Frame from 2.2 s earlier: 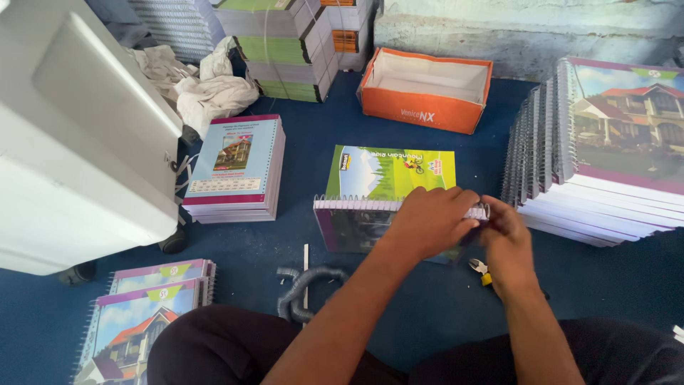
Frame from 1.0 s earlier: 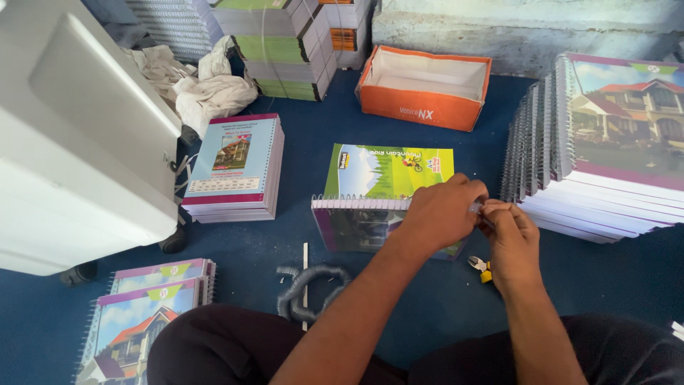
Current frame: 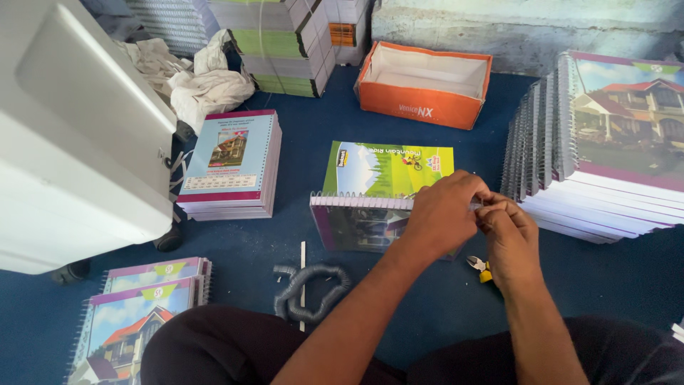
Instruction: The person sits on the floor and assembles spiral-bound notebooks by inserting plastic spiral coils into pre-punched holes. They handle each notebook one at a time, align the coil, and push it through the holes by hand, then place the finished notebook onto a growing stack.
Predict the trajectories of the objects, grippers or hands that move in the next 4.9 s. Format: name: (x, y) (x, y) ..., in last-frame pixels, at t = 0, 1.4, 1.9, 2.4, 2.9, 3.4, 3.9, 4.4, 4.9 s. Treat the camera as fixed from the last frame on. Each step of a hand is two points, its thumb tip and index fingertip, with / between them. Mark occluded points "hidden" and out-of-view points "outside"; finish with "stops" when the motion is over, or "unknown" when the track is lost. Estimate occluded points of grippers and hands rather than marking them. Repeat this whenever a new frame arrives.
spiral notebook with house cover: (385, 225) (386, 219) (384, 224) (408, 226) (404, 228) (424, 210) (435, 198) (436, 218) (423, 239)
left hand: (474, 215)/(484, 198) (477, 215)/(479, 196) (475, 215)/(476, 197) (405, 211)/(409, 196) (397, 217)/(398, 207) (413, 191)/(407, 173) (435, 166)/(411, 160) (407, 177)/(437, 167) (396, 224)/(397, 203)
right hand: (485, 211)/(480, 212) (492, 198)/(494, 201) (489, 200)/(492, 193) (470, 223)/(462, 207) (462, 230)/(462, 203) (530, 199)/(523, 197) (465, 204)/(452, 196) (455, 215)/(439, 218) (462, 221)/(444, 222)

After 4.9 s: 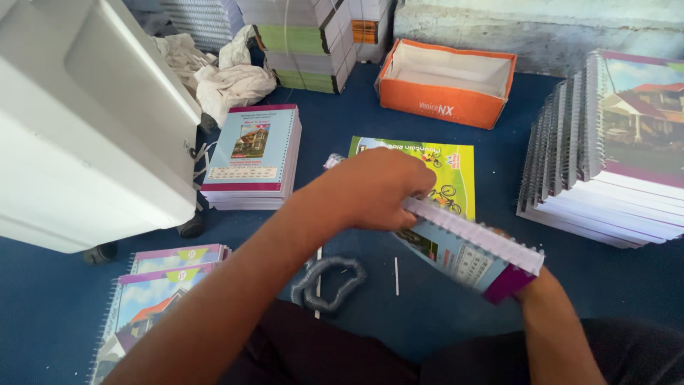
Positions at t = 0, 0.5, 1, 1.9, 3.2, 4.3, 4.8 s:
spiral notebook with house cover: (436, 237) (410, 232) (397, 228) (388, 221) stops
left hand: (411, 220)/(412, 200) (397, 224)/(393, 205) (392, 220)/(390, 203) (471, 213)/(469, 195) (478, 216)/(474, 200) (477, 210)/(479, 201) (477, 212)/(479, 188)
right hand: (475, 221)/(457, 222) (506, 192)/(473, 200) (496, 198)/(466, 199) (494, 211)/(489, 206) (485, 211)/(480, 216) (492, 203)/(489, 206) (490, 198)/(488, 200)

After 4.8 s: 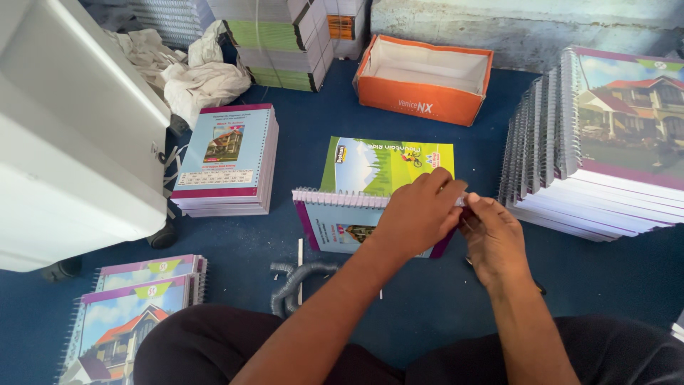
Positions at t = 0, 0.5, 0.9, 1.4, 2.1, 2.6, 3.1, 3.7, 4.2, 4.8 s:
spiral notebook with house cover: (370, 225) (369, 225) (370, 224) (384, 222) (396, 219) (402, 225) (403, 223) (400, 225) (444, 210) (421, 224)
left hand: (460, 212)/(461, 188) (458, 218)/(457, 199) (456, 218)/(459, 175) (313, 197)/(296, 156) (346, 210)/(332, 198) (354, 220)/(343, 199) (353, 222)/(345, 201) (356, 224)/(350, 201) (343, 197)/(352, 193) (385, 201)/(405, 206)
right hand: (473, 197)/(471, 199) (472, 201)/(473, 208) (456, 221)/(455, 187) (441, 223)/(442, 206) (457, 216)/(467, 200) (457, 231)/(461, 213) (474, 216)/(499, 170) (409, 217)/(400, 192) (466, 211)/(446, 189) (474, 209)/(435, 194)

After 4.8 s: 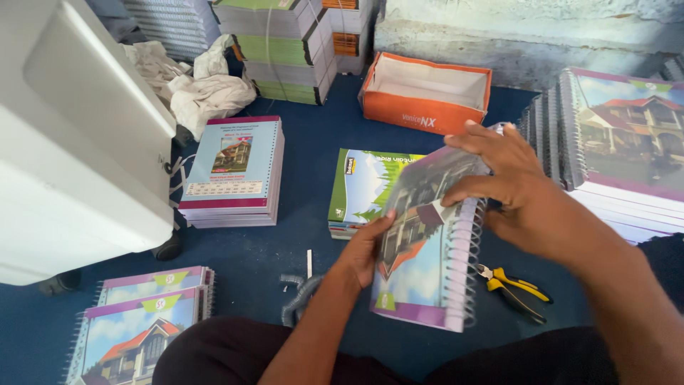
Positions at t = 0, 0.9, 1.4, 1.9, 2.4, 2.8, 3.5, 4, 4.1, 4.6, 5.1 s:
spiral notebook with house cover: (430, 235) (469, 187) (620, 118) (656, 136) (642, 135) (638, 132) (633, 130) (632, 130) (627, 129) stops
left hand: (392, 212)/(410, 217) (419, 171)/(409, 162) (553, 81)/(552, 87) (600, 102)/(591, 102) (588, 106)/(568, 104) (588, 101)/(570, 97) (587, 124)/(583, 93) (568, 110)/(570, 106) (556, 106)/(554, 103) (439, 170)/(436, 159) (367, 223)/(367, 205)
right hand: (483, 220)/(447, 206) (540, 186)/(542, 149) outside outside outside outside outside outside (682, 114)/outside (506, 148)/(518, 119) (428, 223)/(426, 203)

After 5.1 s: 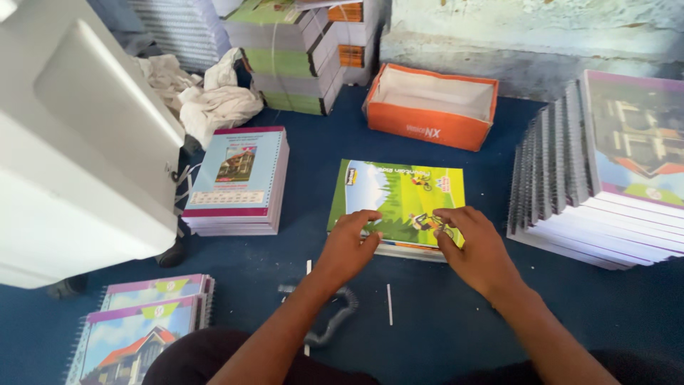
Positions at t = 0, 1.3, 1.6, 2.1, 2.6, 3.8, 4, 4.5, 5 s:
spiral notebook with house cover: (130, 353) outside outside outside (108, 383) (408, 262) (420, 256) (415, 252) (412, 250)
left hand: (378, 234)/(377, 215) (113, 380)/outside outside (101, 382)/outside (78, 362)/(77, 351) (395, 244)/(405, 220) (412, 238)/(423, 221) (375, 250)/(382, 210) (353, 233)/(347, 212)
right hand: (440, 234)/(438, 213) (330, 257)/(323, 235) (339, 259)/(333, 237) (352, 266)/(344, 243) (359, 269)/(353, 244) (458, 265)/(469, 229) (467, 262)/(470, 239) (469, 262)/(477, 235) (470, 249)/(476, 232)

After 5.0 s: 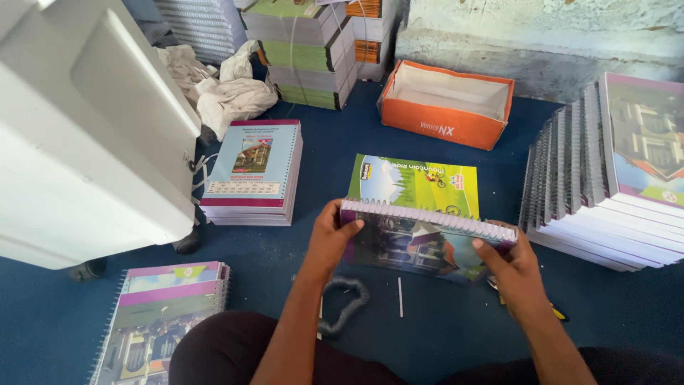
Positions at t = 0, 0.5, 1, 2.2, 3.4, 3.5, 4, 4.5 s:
spiral notebook with house cover: (422, 242) (424, 238) (424, 237) (423, 238) (408, 235) stops
left hand: (360, 224)/(356, 204) (356, 220)/(351, 196) (343, 208)/(351, 202) (323, 191)/(343, 192) (506, 234)/(510, 208) (505, 236)/(510, 211) (505, 237)/(504, 224) (503, 234)/(504, 218)
right hand: (476, 245)/(483, 229) (478, 243)/(487, 230) (477, 241)/(487, 232) (477, 243)/(487, 231) (511, 234)/(503, 228) (516, 232)/(507, 227) (515, 233)/(508, 227) (512, 233)/(506, 232)

